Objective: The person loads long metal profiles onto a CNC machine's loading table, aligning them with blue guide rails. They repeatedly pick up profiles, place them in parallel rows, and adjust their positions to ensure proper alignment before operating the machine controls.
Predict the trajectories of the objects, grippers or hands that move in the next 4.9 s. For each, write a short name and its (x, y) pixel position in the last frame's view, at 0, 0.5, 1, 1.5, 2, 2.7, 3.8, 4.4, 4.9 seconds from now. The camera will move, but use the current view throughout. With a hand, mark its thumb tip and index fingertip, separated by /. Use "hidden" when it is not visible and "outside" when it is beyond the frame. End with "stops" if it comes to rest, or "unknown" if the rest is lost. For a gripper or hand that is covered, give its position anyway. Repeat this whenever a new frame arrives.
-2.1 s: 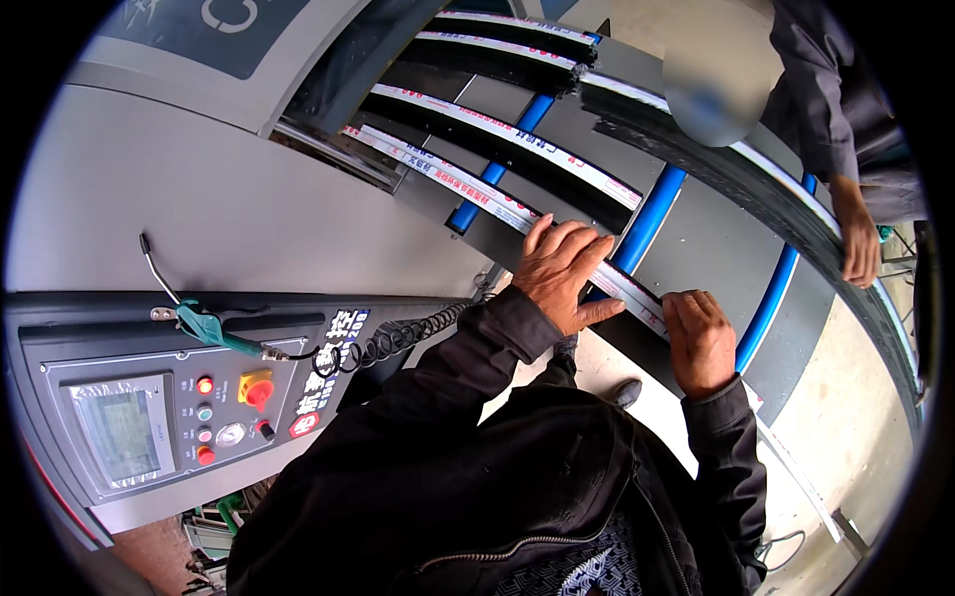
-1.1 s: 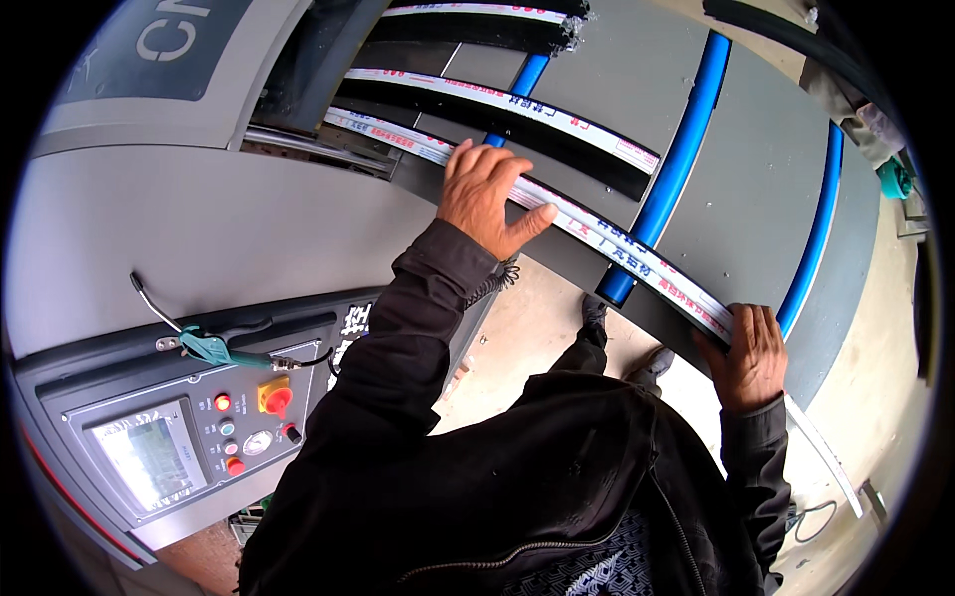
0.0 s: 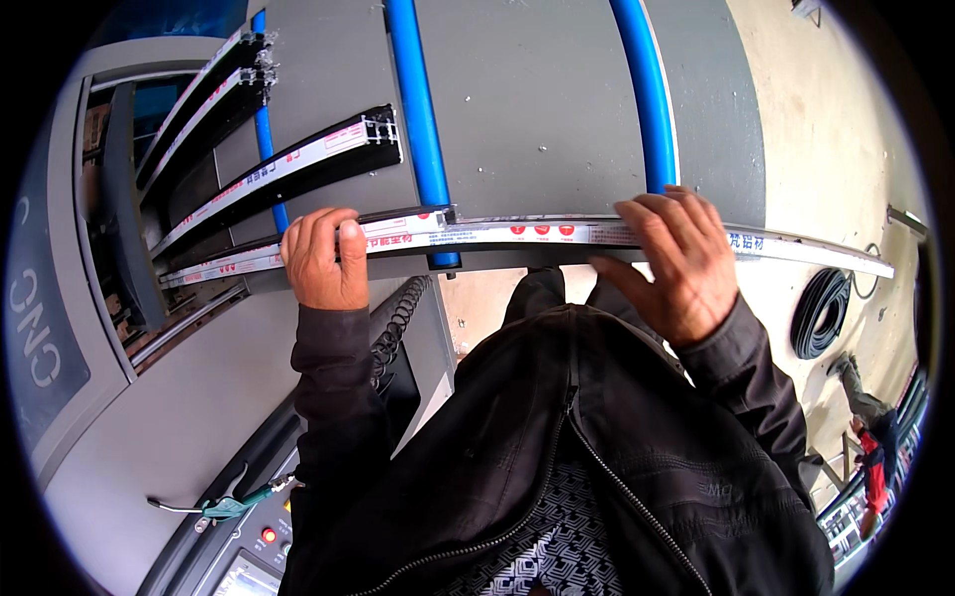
long narrow metal profile with white printed film: (575, 232) (577, 240) (588, 241) (578, 242) (586, 241) (553, 207) (734, 209) (717, 234) (417, 231)
short narrow metal profile with white printed film: (306, 241) (294, 245) (286, 247) (291, 241) (276, 241) hidden hidden (253, 242) (302, 229)
left hand: (355, 224)/(351, 218) (323, 231)/(334, 226) (325, 231)/(329, 225) (409, 218)/(400, 215) (363, 222)/(363, 219) (286, 220)/(286, 212) (266, 202)/(254, 203) (344, 220)/(325, 212) (327, 256)/(286, 229)
right hand: (611, 261)/(631, 208) (704, 265)/(734, 221) (716, 263)/(738, 224) (719, 259)/(738, 223) (732, 262)/(745, 227) (848, 284)/(857, 280) (855, 250)/(851, 236) (888, 294)/(894, 277) (432, 249)/(393, 184)

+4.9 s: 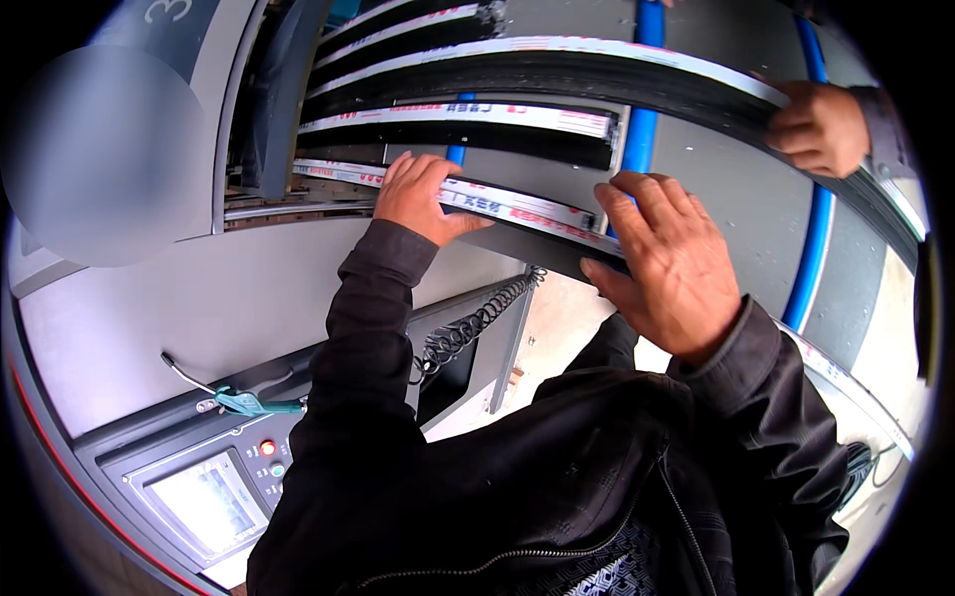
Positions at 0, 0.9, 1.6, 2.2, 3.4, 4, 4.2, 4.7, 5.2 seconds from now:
long narrow metal profile with white printed film: (604, 243) (570, 222) (571, 215) (597, 225) (612, 238) stops
short narrow metal profile with white printed film: (455, 183) (433, 177) stops
medium-length wide black profile with white film: (463, 127) (463, 127) (463, 127) (463, 127) (459, 131) (464, 138) (456, 137) (470, 163) (477, 159)
left hand: (481, 220)/(454, 174) (453, 215)/(422, 167) (461, 214)/(421, 168) (458, 209)/(417, 169) (389, 140)/(369, 156) (395, 154)/(374, 160) (392, 152)/(372, 166) (392, 153)/(374, 171) (400, 148)/(374, 165)
right hand: (614, 267)/(614, 191) (587, 236)/(562, 186) (587, 230)/(564, 186) (566, 236)/(571, 173) (598, 131)/(597, 118) (595, 127)/(597, 122) (593, 138)/(598, 122) (731, 120)/(748, 96) (551, 28)/(567, 10)

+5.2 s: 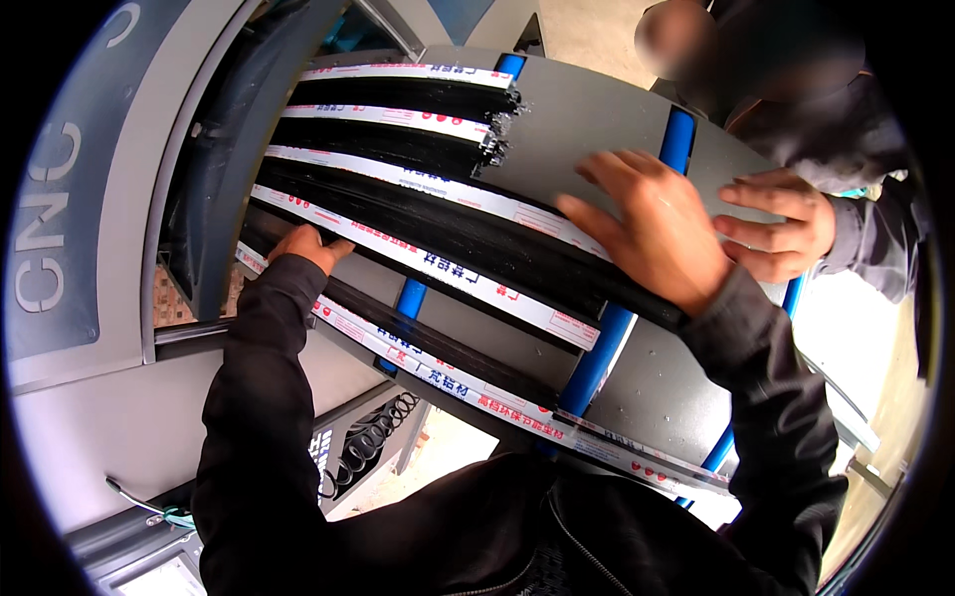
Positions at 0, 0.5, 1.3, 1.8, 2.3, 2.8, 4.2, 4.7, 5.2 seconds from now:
long narrow metal profile with white printed film: (567, 435) (567, 435) (567, 435) (567, 435) (571, 434) (522, 389) (533, 380) (578, 410) (562, 391)
short narrow metal profile with white printed film: (391, 338) (391, 338) (391, 338) (391, 338) (391, 338) (388, 335) (402, 308) stops
medium-length wide black profile with white film: (425, 268) (435, 264) (426, 259) (436, 262) (445, 248) (449, 239) (432, 259) stops
left hand: (346, 242)/(314, 255) (354, 241)/(321, 243) (340, 237)/(313, 243) (351, 234)/(316, 243) (354, 231)/(317, 236) (360, 228)/(321, 217) (326, 262)/(324, 263) stops
right hand: (576, 207)/(599, 180) (482, 147)/(502, 129) (645, 294)/(657, 260) (591, 348)/(593, 310) (561, 449)/(568, 392) (501, 389)/(501, 368) (483, 389)/(499, 362) (546, 436)/(579, 402) (528, 421)/(551, 386)

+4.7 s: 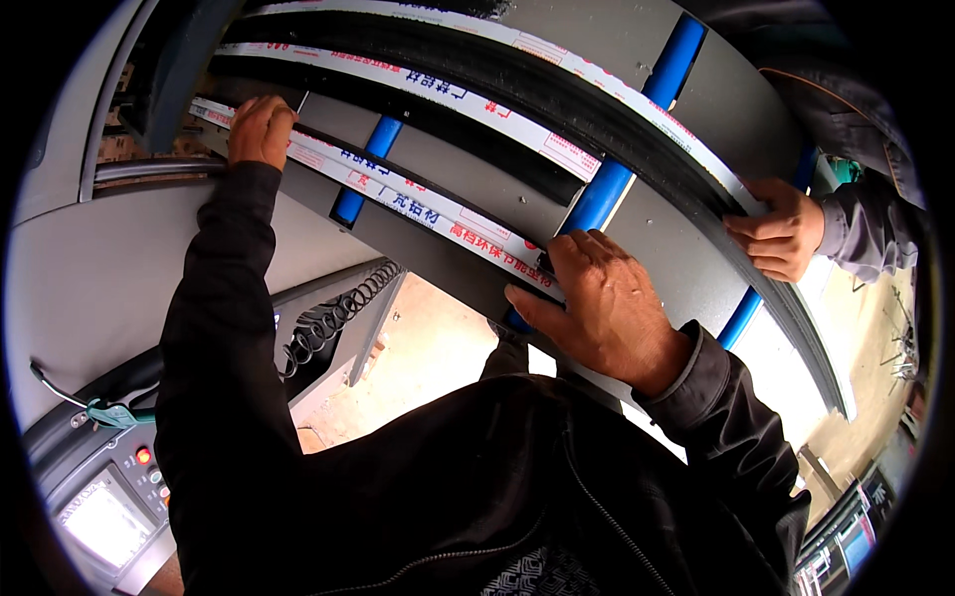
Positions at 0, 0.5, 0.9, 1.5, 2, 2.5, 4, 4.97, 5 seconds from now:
long narrow metal profile with white printed film: (560, 283) (542, 261) (521, 239) (534, 244) (533, 228) (538, 224) (537, 231) (527, 241) (524, 238)
left hand: (283, 114)/(285, 118) (287, 119)/(288, 122) (295, 106)/(292, 113) (415, 371)/(406, 355) (422, 385)/(422, 382) (431, 392)/(427, 390) (426, 378)/(428, 376) (326, 137)/(282, 120) (327, 129)/(280, 114)
right hand: (525, 298)/(564, 266) (504, 276)/(534, 235) (479, 248)/(506, 217) (484, 239)/(510, 196) (482, 228)/(511, 191) (481, 231)/(511, 174) (474, 237)/(498, 179) (468, 245)/(495, 204) (467, 245)/(494, 205)

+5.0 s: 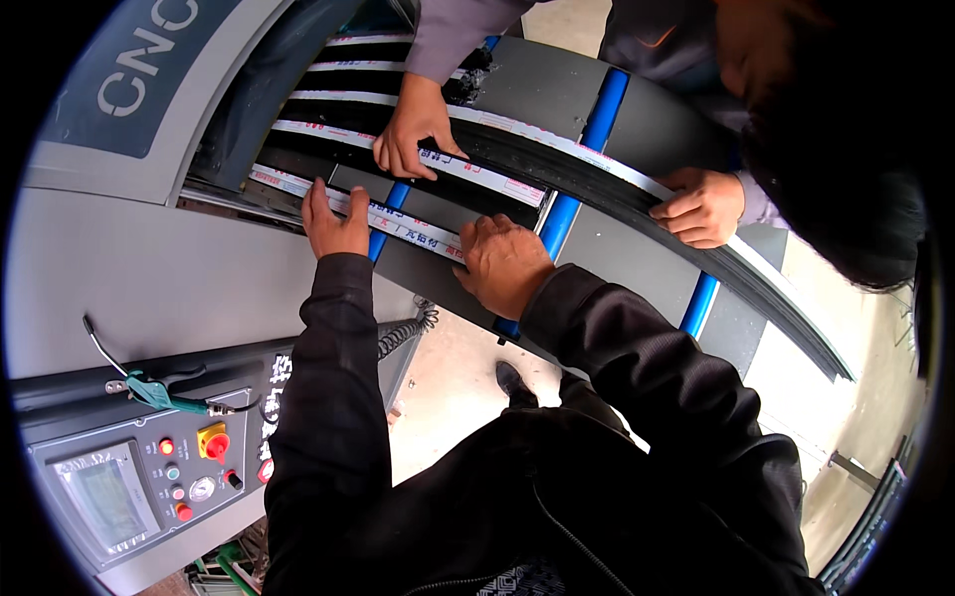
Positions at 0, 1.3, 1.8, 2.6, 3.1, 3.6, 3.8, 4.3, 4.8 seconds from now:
long narrow metal profile with white printed film: (507, 265) (509, 278) (513, 277) (508, 280) (509, 283) (511, 285) (519, 280) (533, 277) (536, 279)
right hand: (463, 272)/(481, 241) (481, 263)/(482, 241) (478, 261)/(482, 245) (476, 261)/(482, 245) (470, 277)/(482, 242) (473, 280)/(484, 243) (480, 280)/(490, 237) (490, 284)/(502, 238) (488, 281)/(499, 239)

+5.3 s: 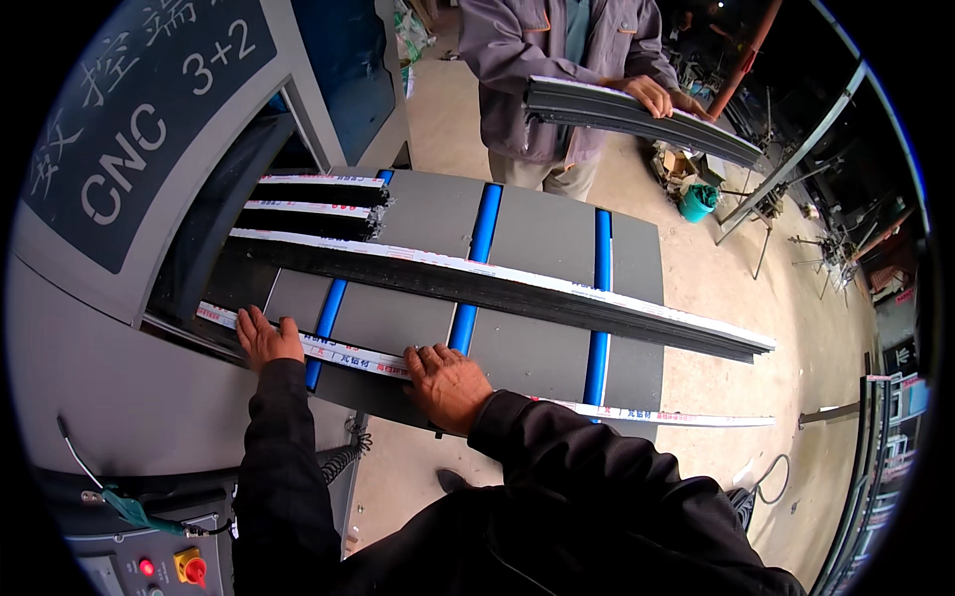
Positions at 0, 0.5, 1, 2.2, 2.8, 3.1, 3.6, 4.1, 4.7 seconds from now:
long narrow metal profile with white printed film: (455, 378) (468, 388) (465, 392) (432, 404) (445, 386) (450, 378) (446, 383) (419, 403) (440, 404)
short narrow metal profile with white printed film: (313, 338) (326, 336) (315, 335) (287, 347) (278, 332) (279, 323) (262, 326) (287, 348) (295, 347)
left hand: (281, 317)/(249, 307) (286, 314)/(257, 303) (279, 316)/(251, 302) (239, 310)/(216, 303) (227, 296)/(209, 294) (235, 287)/(216, 287) (222, 298)/(205, 298) (244, 316)/(225, 306) (253, 316)/(234, 306)
right hand: (412, 387)/(413, 350) outside unknown

